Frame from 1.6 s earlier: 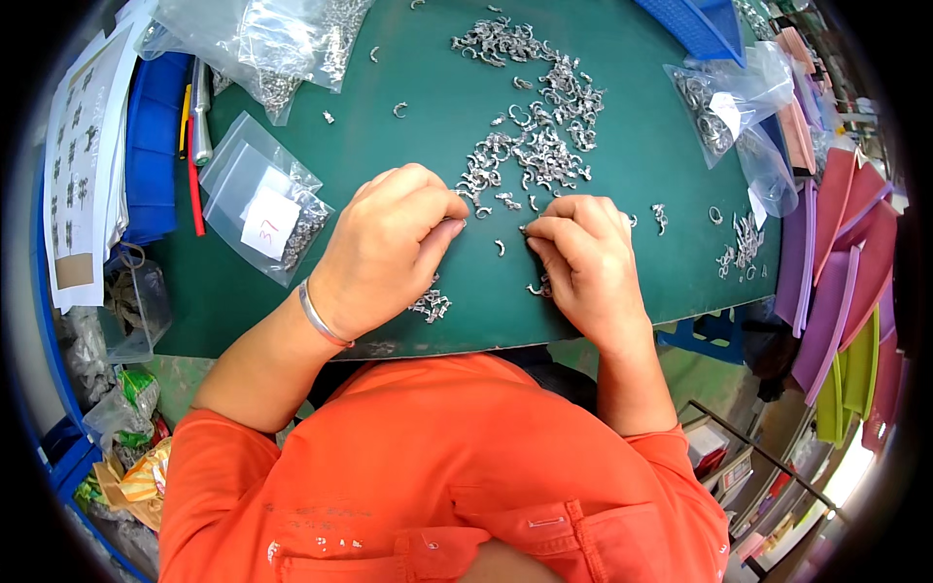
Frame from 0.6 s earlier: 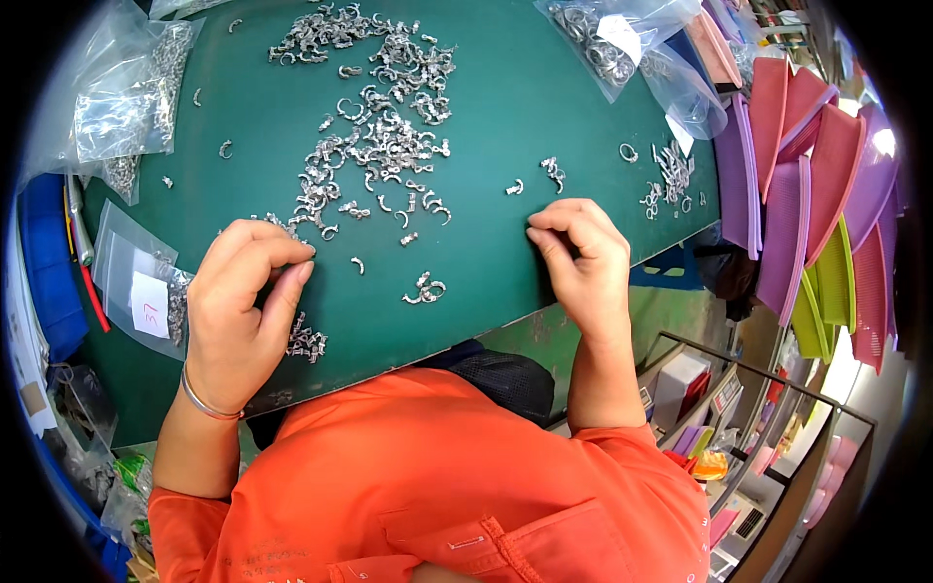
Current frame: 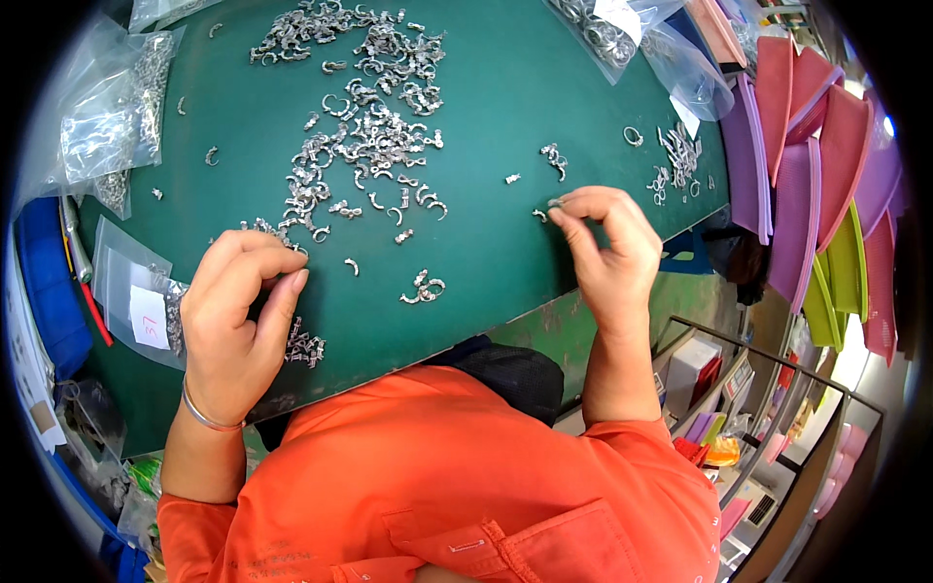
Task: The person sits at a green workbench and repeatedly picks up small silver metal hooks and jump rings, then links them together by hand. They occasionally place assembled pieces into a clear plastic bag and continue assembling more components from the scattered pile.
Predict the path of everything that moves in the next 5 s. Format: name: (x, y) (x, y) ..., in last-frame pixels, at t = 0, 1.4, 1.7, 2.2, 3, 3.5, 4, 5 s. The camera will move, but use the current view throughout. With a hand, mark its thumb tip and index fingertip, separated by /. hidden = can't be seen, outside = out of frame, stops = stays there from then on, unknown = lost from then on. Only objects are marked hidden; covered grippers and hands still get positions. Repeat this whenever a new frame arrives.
small curved silver hook: hidden (554, 184) (554, 188) (542, 224) hidden hidden hidden hidden
right hand: (556, 211)/(567, 212) (566, 191)/(570, 182) (565, 192)/(567, 187) (541, 233)/(551, 232) (559, 199)/(563, 187) (540, 156)/(549, 145) (587, 185)/(592, 177) (460, 276)/(456, 272)

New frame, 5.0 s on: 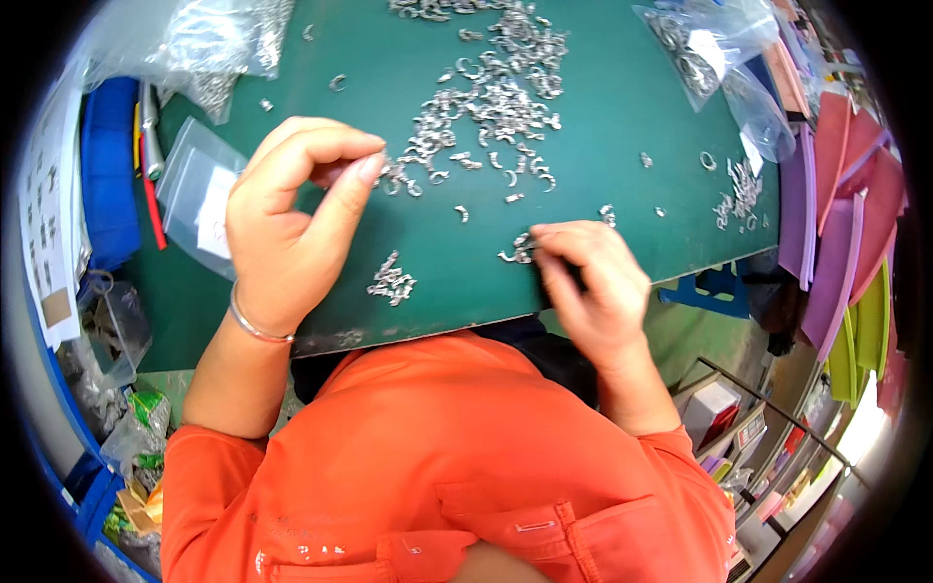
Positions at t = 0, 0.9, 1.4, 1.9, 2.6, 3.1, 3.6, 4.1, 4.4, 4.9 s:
small curved silver clasp: (646, 159) (646, 159) (646, 159) hidden hidden (623, 209) (613, 215) (619, 216) hidden hidden
left hand: (369, 160)/(370, 147) (355, 179)/(354, 163) (363, 190)/(366, 175) (368, 184)/(368, 168) (355, 183)/(358, 169) (352, 186)/(355, 173) (354, 187)/(357, 172) (353, 190)/(355, 176) (354, 187)/(356, 172) (329, 186)/(330, 177)
right hand: (546, 248)/(547, 241) (585, 214)/(588, 202) (623, 203)/(631, 195) (575, 223)/(578, 217) (618, 204)/(625, 202) (613, 216)/(649, 183) (605, 225)/(621, 206) (617, 222)/(647, 189) (612, 223)/(627, 199) (721, 213)/(727, 196)

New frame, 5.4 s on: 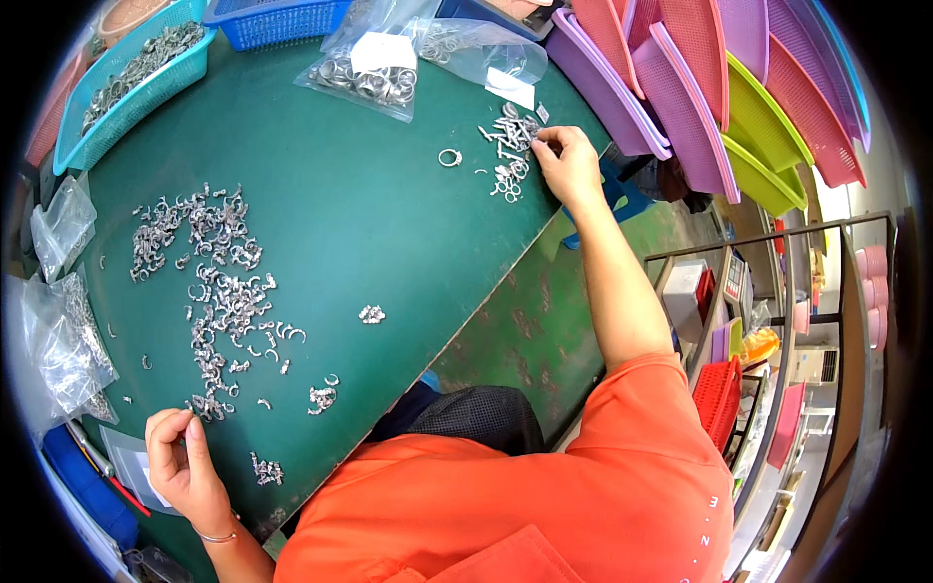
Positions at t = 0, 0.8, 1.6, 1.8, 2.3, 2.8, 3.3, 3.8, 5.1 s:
right hand: (534, 145)/(540, 139) (542, 132)/(544, 123) (529, 131)/(524, 125) (532, 130)/(530, 126) (530, 119)/(533, 118) (525, 133)/(524, 128) (517, 123)/(518, 119) (523, 134)/(521, 126) (514, 122)/(509, 113)

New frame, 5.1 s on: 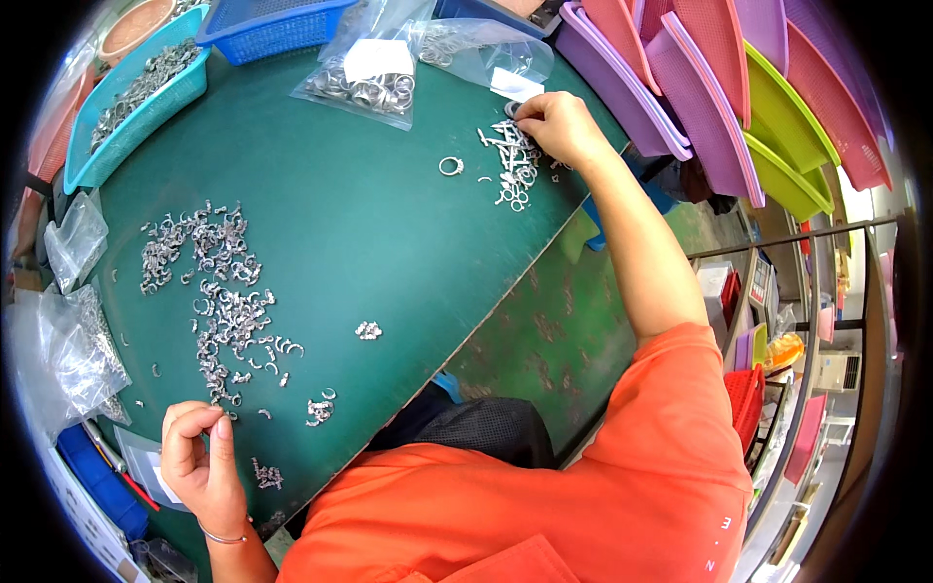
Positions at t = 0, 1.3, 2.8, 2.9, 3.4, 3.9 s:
left hand: (219, 420)/(216, 414) (210, 432)/(203, 426) (196, 432)/(190, 426) (197, 432)/(190, 426) (199, 426)/(193, 420) unknown
right hand: (525, 123)/(520, 114) (546, 121)/(538, 118) (548, 147)/(536, 138) (549, 153)/(535, 146) (549, 123)/(546, 114) (564, 137)/(562, 129)

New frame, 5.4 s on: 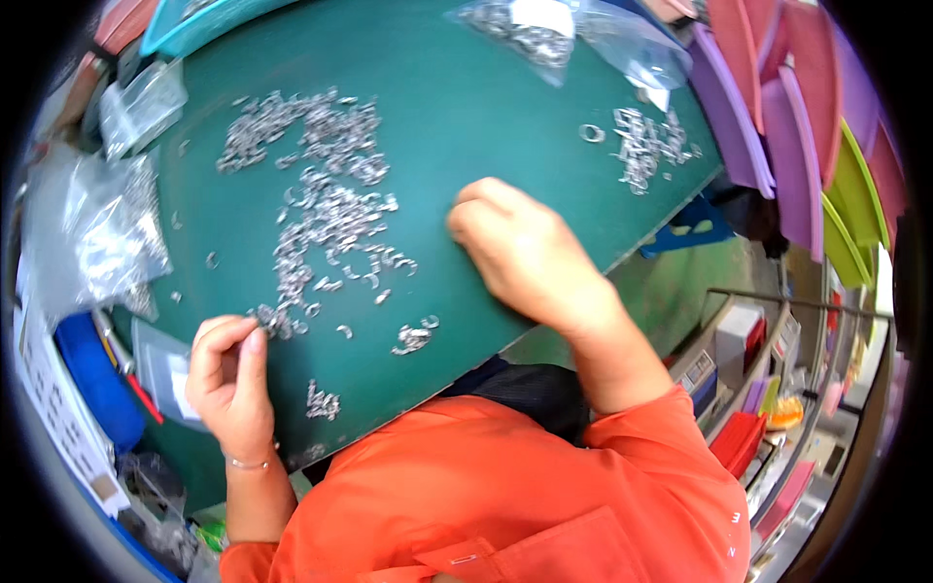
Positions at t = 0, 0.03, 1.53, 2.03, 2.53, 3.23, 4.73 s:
right hand: (471, 233)/(465, 229) (469, 235)/(462, 230) (632, 161)/(642, 155) (636, 163)/(635, 156) (653, 160)/(653, 150) (479, 214)/(472, 208) (650, 151)/(653, 147)

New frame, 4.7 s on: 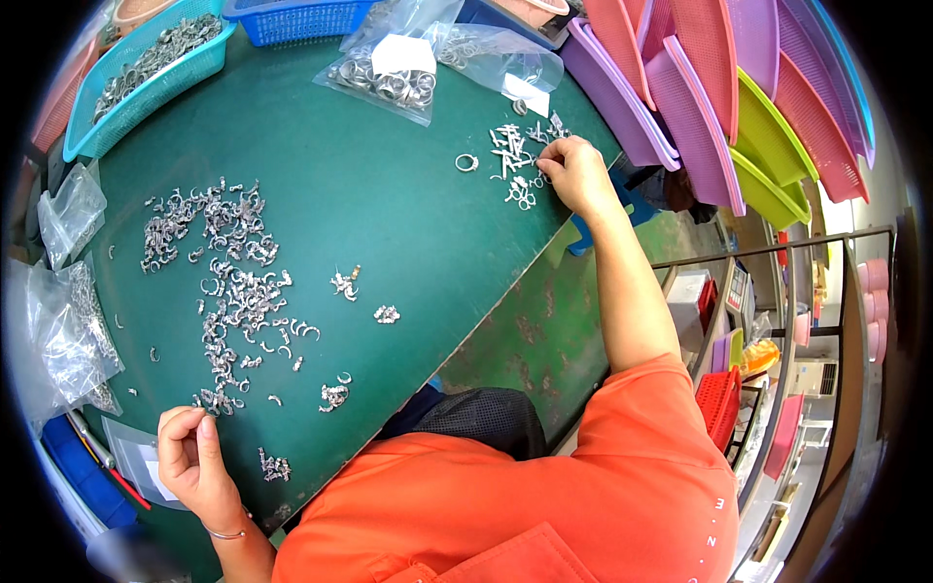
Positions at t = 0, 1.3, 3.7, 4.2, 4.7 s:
ornate silver ring: hidden hidden (582, 152) (582, 157) (562, 127)
right hand: (544, 161)/(546, 157) (503, 92)/(496, 85) (582, 141)/(572, 138) (582, 149)/(571, 146) (555, 134)/(549, 128)

